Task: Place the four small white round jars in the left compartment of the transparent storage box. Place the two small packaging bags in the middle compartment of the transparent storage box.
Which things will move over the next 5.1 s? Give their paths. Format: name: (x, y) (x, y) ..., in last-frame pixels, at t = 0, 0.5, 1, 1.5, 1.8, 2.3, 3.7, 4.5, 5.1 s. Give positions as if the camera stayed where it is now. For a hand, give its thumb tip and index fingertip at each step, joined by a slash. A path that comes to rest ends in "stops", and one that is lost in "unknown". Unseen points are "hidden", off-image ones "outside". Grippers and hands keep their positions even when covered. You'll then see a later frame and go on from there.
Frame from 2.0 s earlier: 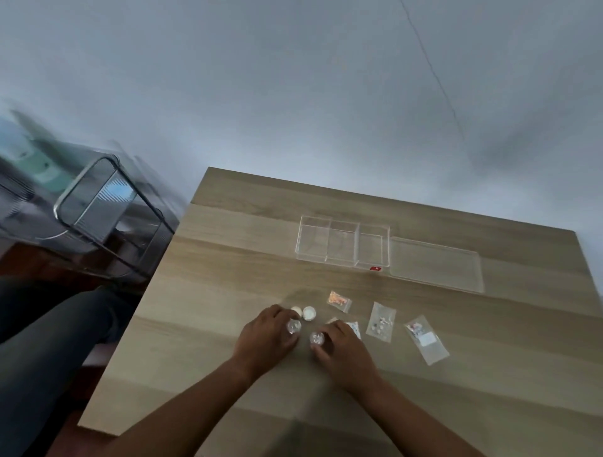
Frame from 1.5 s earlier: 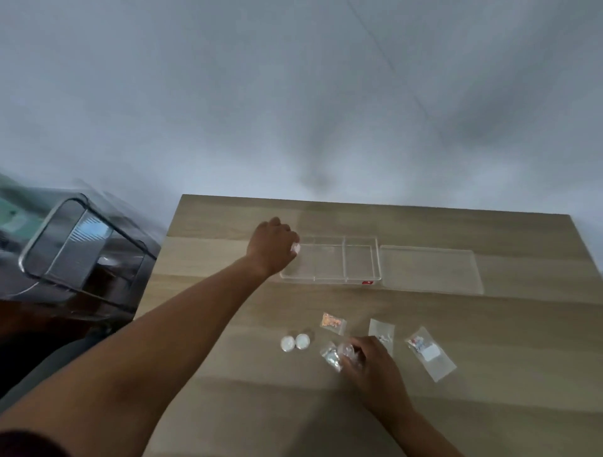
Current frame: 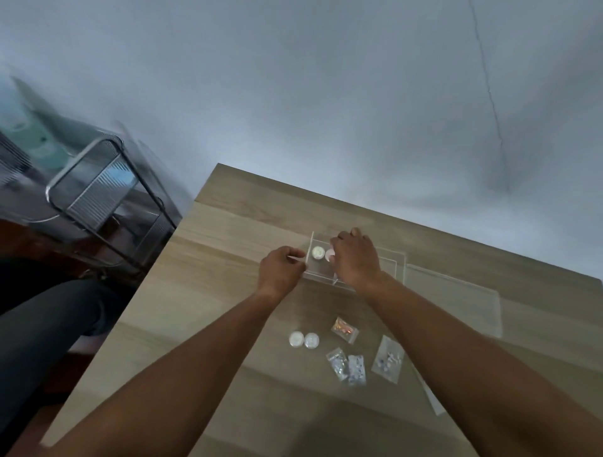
small white round jar: (296, 338) (296, 338) (295, 337) (318, 256) (321, 264) (316, 269) stops
small white round jar: (312, 340) (312, 340) (311, 340) (339, 346) (361, 347) (370, 278) (328, 269) stops
small bag of orange pieces: (345, 330) (345, 330) (345, 330) (345, 330) (345, 330) (345, 330) (345, 330) (343, 328) (357, 365)
small bag of silvery gold pieces: (337, 364) (337, 364) (337, 364) (337, 364) (337, 364) (337, 364) (337, 364) (330, 371) (321, 366)
left hand: (304, 264)/(303, 257) (296, 350)/(300, 319) (297, 343)/(298, 327) (323, 257)/(326, 248) (324, 261)/(330, 258) (320, 240)/(328, 237) (307, 263)/(303, 256) (330, 357)/(330, 352) (317, 354)/(320, 352)
right hand: (335, 252)/(333, 245) (312, 340)/(317, 311) (313, 349)/(314, 330) (336, 358)/(344, 343) (358, 363)/(369, 350) (368, 289)/(377, 277) (365, 291)/(362, 288) (347, 332)/(351, 328) (357, 367)/(362, 365)

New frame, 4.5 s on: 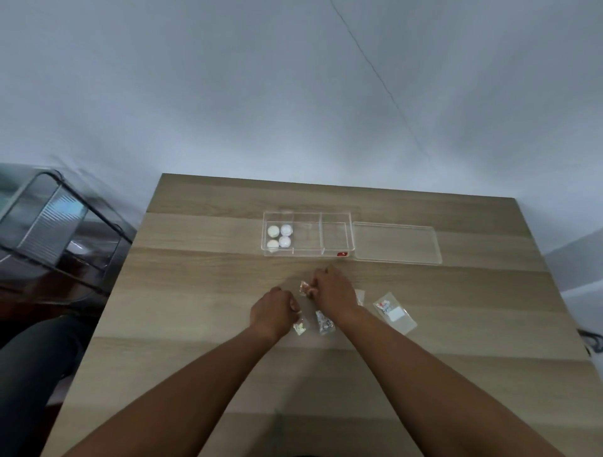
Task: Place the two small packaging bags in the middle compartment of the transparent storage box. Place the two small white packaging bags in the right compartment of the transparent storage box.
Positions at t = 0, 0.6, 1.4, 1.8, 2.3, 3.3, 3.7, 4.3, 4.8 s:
small bag of orange pieces: (307, 288) (325, 316) (331, 303) (345, 288) (362, 269) (305, 230) stops
small bag of silvery gold pieces: (300, 324) (291, 322) (293, 299) (305, 234) (307, 246) stops
small bag of bluish white pieces: (325, 322) (323, 325) (331, 311) hidden hidden hidden (309, 231) stops
left hand: (299, 314)/(299, 311) (287, 314)/(289, 312) (286, 295)/(287, 295) (297, 227)/(307, 227) (308, 228)/(314, 228) (256, 232)/(260, 223) (265, 223)/(260, 213) (357, 302)/(345, 284) (358, 296)/(350, 295)
right hand: (310, 290)/(314, 286) (324, 316)/(329, 314) (329, 309)/(335, 306) (359, 291)/(351, 279) (370, 276)/(365, 273) (309, 223)/(306, 225) (349, 237)/(348, 236) (391, 317)/(405, 306) (398, 315)/(409, 322)

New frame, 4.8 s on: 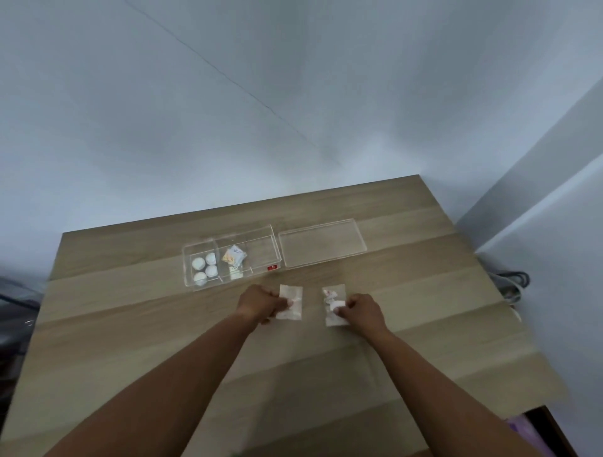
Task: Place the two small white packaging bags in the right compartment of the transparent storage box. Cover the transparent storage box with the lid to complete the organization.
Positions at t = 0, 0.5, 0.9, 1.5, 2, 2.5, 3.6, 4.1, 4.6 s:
translucent bag of silver beads: (290, 302) (255, 242) (268, 251) (272, 259) hidden hidden hidden hidden hidden
translucent bag with white label: (335, 305) (333, 288) (333, 281) (272, 236) (256, 249) stops
transparent rectangular lid: (322, 243) (322, 243) (322, 243) (322, 243) (322, 243) (322, 243) (329, 238) (263, 227) (224, 249)
left hand: (292, 305)/(283, 307) (248, 250)/(244, 249) (263, 250)/(257, 255) (197, 250)/(196, 234) (172, 269)/(181, 254) (186, 251)/(184, 237) (310, 245)/(294, 225) (221, 231)/(214, 212) (167, 266)/(168, 237)
right hand: (335, 312)/(345, 316) (344, 297)/(339, 298) (344, 289)/(341, 283) (283, 238)/(281, 237) (263, 247)/(259, 239) (297, 227)/(291, 227) (359, 241)/(367, 226) (302, 230)/(308, 216) (270, 256)/(264, 236)

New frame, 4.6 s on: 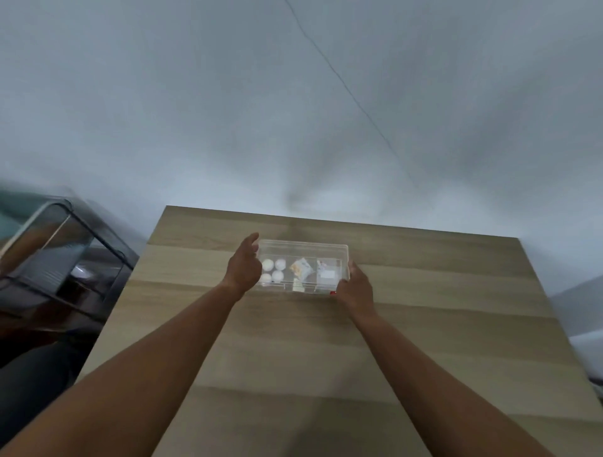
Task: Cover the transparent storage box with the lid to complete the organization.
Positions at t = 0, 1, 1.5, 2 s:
left hand: (249, 264)/(256, 237) (257, 263)/(250, 250) (269, 276)/(258, 254) (269, 274)/(261, 252)
right hand: (345, 284)/(342, 262) (334, 291)/(339, 273) (341, 291)/(347, 270) (345, 293)/(343, 271)

